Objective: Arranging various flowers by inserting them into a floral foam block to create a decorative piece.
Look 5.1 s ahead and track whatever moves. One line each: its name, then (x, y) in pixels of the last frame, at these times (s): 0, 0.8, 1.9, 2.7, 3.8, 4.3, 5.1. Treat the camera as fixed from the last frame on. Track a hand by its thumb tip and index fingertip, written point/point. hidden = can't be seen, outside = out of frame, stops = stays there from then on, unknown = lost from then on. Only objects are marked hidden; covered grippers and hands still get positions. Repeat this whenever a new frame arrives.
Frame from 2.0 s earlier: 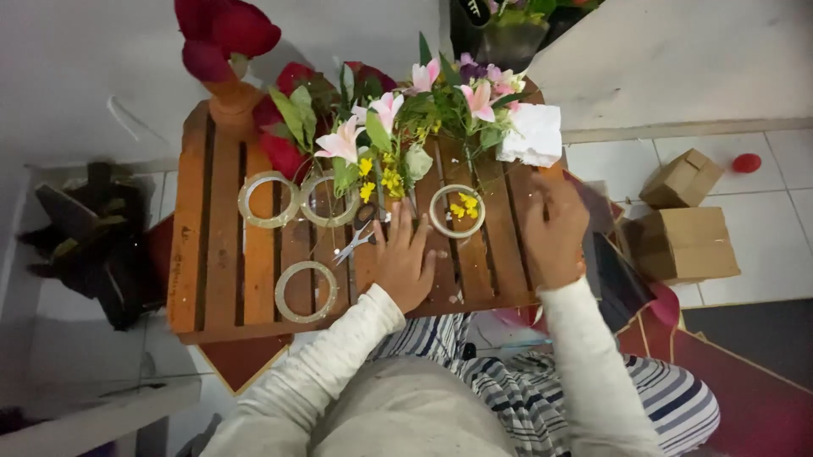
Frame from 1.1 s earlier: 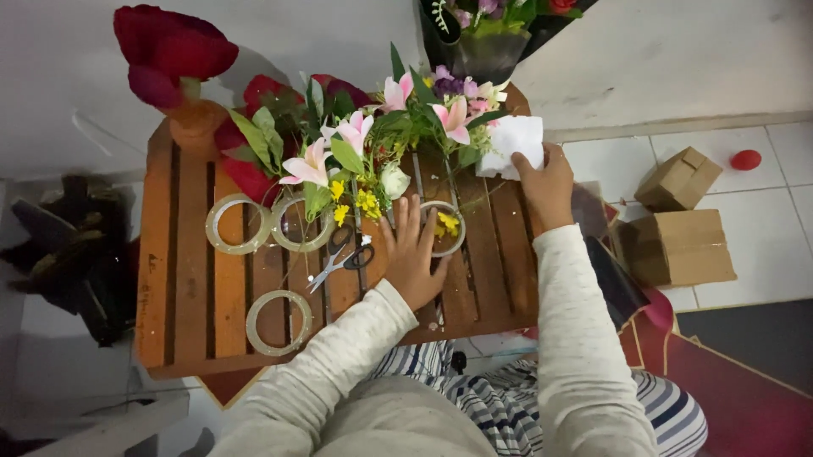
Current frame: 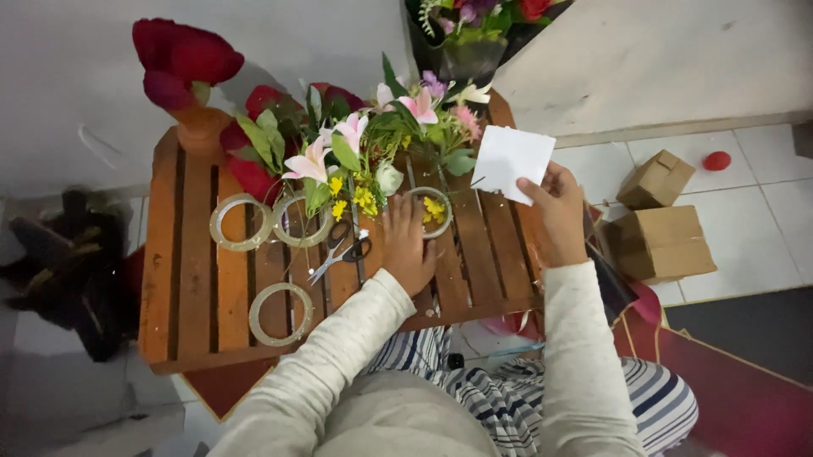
white foam block: (512, 164) (410, 235) (391, 267) (390, 269) (388, 262) stops
yellow flower sprig: (433, 209) (433, 209) (433, 209) (433, 209) (427, 201) (438, 208) (422, 265)
left hand: (433, 237)/(423, 199) (393, 281)/(356, 222) (361, 294)/(353, 249) (371, 291)/(356, 231) (336, 226)/(346, 209) (340, 225)/(347, 207) (432, 298)/(433, 282)
right hand: (509, 178)/(531, 163) (420, 274)/(440, 219) (405, 294)/(415, 254) (415, 292)/(418, 234) (420, 183)/(415, 174) (448, 171)/(445, 141) (442, 280)/(436, 282)

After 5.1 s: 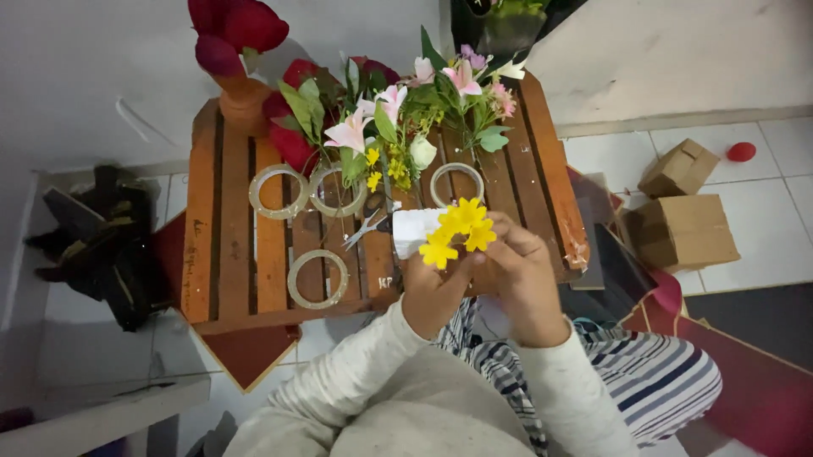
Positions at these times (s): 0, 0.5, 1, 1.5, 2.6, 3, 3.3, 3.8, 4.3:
yellow flower sprig: (459, 231) (457, 221) (452, 214) (458, 214) (446, 210) (447, 227) (453, 230) (451, 227) (472, 204)
left hand: (475, 254)/(475, 242) (473, 258)/(476, 264) (466, 254)/(465, 253) (460, 255)/(462, 250) (452, 248)/(450, 249) (451, 249)/(451, 244) (452, 249)/(454, 250) stops
right hand: (488, 235)/(482, 237) (501, 226)/(500, 229) (480, 236)/(478, 235) (469, 231)/(493, 198) (490, 227)/(484, 225) (476, 238)/(475, 227) (473, 237)/(469, 225) (476, 239)/(468, 233) (463, 242)/(459, 236)

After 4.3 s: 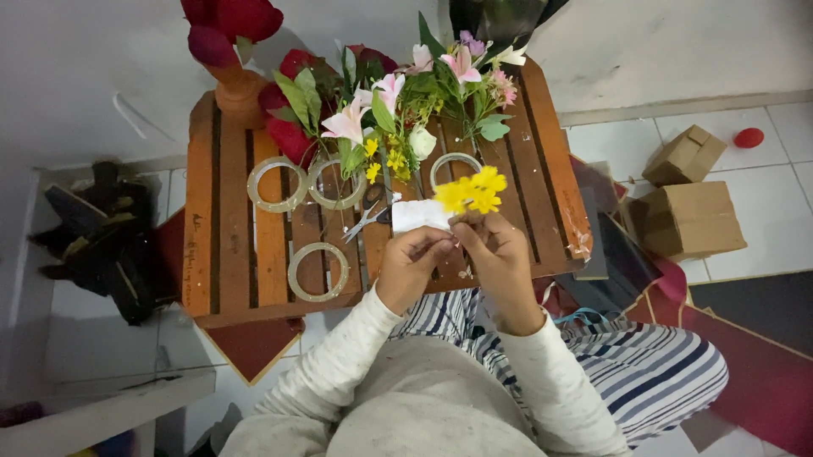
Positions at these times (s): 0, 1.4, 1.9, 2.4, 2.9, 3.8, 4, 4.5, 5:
yellow flower sprig: (470, 193) (436, 196) (425, 199) (442, 199) (419, 225) (437, 202) (427, 208) (430, 204) (439, 211)
left hand: (452, 242)/(456, 242) (424, 223)/(420, 202) (423, 226)/(421, 204) (423, 225)/(423, 210) (424, 223)/(422, 200) (426, 225)/(423, 206) (426, 223)/(424, 205) (422, 226)/(426, 207) (424, 222)/(423, 211)
right hand: (461, 232)/(457, 226) (431, 207)/(437, 191) (426, 208)/(430, 191) (433, 211)/(438, 196) (426, 226)/(427, 213) (439, 210)/(436, 202) (438, 215)/(436, 206) (435, 220)/(438, 202) (441, 222)/(446, 202)

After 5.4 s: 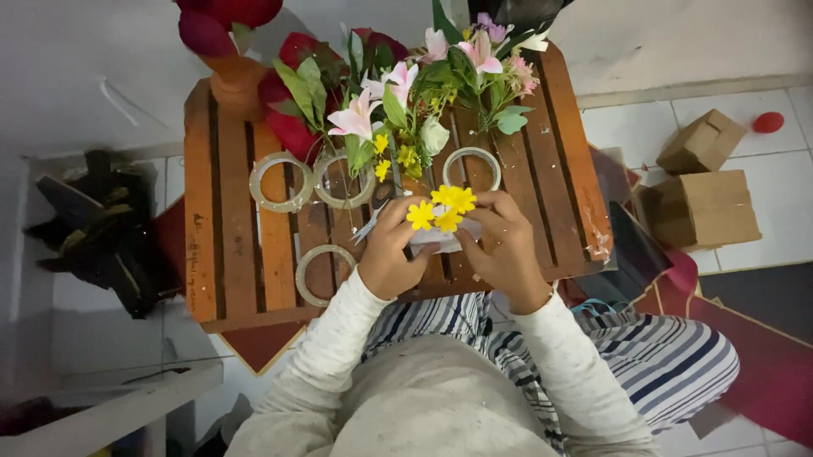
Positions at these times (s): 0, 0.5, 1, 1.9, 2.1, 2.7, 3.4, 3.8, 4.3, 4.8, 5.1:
white foam block: (443, 231) (445, 228) (444, 230) (446, 225) (471, 205) (440, 225) (436, 220) (485, 163) (478, 162) stops
yellow flower sprig: (443, 209) (442, 205) (440, 203) (434, 198) (494, 184) (441, 203) (426, 177) (522, 137) (515, 134) (507, 116) (507, 113)
small yellow flower sprig: (406, 156) (406, 156) (406, 156) (406, 156) (406, 156) (406, 156) (406, 156) (406, 156) (414, 167) (414, 171) (397, 167)
left hand: (438, 238)/(438, 220) (435, 250)/(419, 242) (414, 253)/(400, 219) (407, 242)/(404, 185) (412, 228)/(414, 206) (394, 220)/(396, 205) (379, 197)/(395, 181) (406, 169)/(408, 145) (412, 166)/(415, 153) (409, 167)/(415, 167) (385, 164)/(392, 161)
right hand: (457, 232)/(458, 215) (491, 235)/(474, 190) (492, 197)/(467, 173) (453, 250)/(473, 187) (478, 225)/(498, 182) (449, 248)/(457, 204) (457, 243)/(457, 194) (499, 190)/(521, 143) (503, 182)/(509, 144) (489, 183)/(514, 123) (514, 181)/(545, 140)

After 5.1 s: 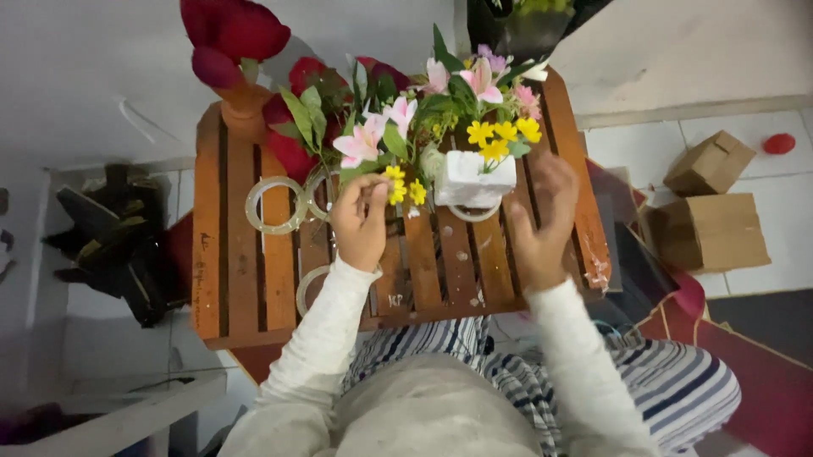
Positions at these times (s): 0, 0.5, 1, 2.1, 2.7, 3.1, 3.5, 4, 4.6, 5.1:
small yellow flower sprig: (396, 185) (413, 216) (430, 280) (432, 262) (450, 253) (442, 255) (435, 239) (450, 233) (453, 243) (415, 240)
small yellow flower sprig: (417, 193) (414, 216) (434, 215) (439, 206) (462, 211) (489, 211) (487, 217) (493, 229) (506, 221) (506, 229)
left hand: (385, 183)/(392, 180) (382, 209)/(384, 208) (396, 229)/(400, 226) (410, 226)/(411, 225) (429, 241)/(440, 239) (410, 251)/(420, 248) (437, 250)/(441, 246) (445, 241)/(457, 250) (428, 235)/(443, 243) (393, 247)/(409, 252)
right hand: (508, 201)/(538, 162) (416, 239)/(420, 209) (430, 248)/(431, 220) (446, 238)/(446, 224) (463, 226)/(463, 227) (484, 220)/(491, 217) (476, 228)/(482, 226) (472, 247)/(482, 247) (500, 236)/(510, 239) (526, 235)/(532, 218)

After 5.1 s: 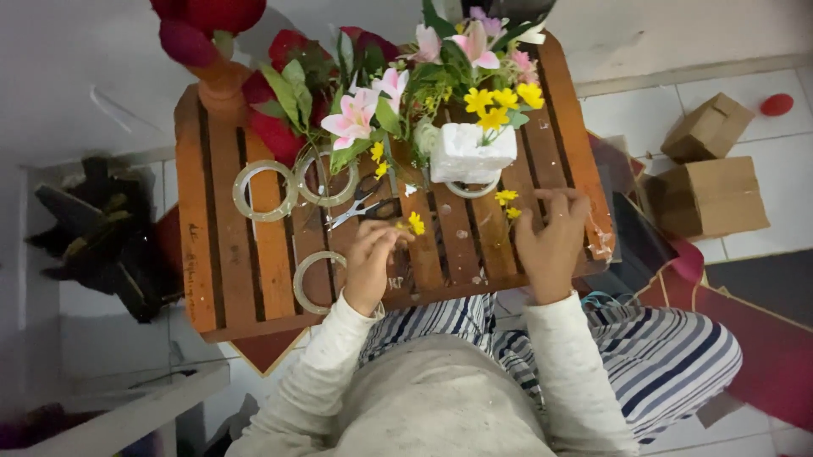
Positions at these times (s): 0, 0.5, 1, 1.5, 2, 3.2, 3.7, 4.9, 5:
white foam block: (473, 152) (473, 152) (473, 152) (473, 152) (457, 148) (468, 218) (473, 221) stops
yellow flower sprig: (500, 104) (500, 104) (500, 104) (500, 104) (447, 65) (474, 169) (484, 172) (489, 173) (492, 174)
small yellow flower sprig: (415, 225) (379, 209) (361, 194) (364, 168) (365, 152) (385, 199) (393, 199) stops
yellow flower stem: (379, 160) (379, 158) (402, 160) (498, 213) (569, 191) (546, 170) (544, 164) (537, 163) (538, 161)
pink lily stem with leaves: (351, 121) (351, 121) (351, 121) (351, 121) (351, 121) (379, 170) stops
left hand: (393, 234)/(409, 238) (344, 215)/(365, 206) (334, 219)/(352, 202) (371, 196)/(382, 199) (452, 163)/(413, 155) (455, 241)/(433, 233) (459, 244)/(440, 233) stops
right hand: (530, 214)/(536, 197) (424, 190)/(418, 184) (418, 205)/(413, 197) (458, 232)/(456, 227) (520, 211)/(516, 204) (495, 192)/(488, 185) (502, 196)/(498, 189) (505, 194)/(502, 194) (506, 192)/(504, 198)

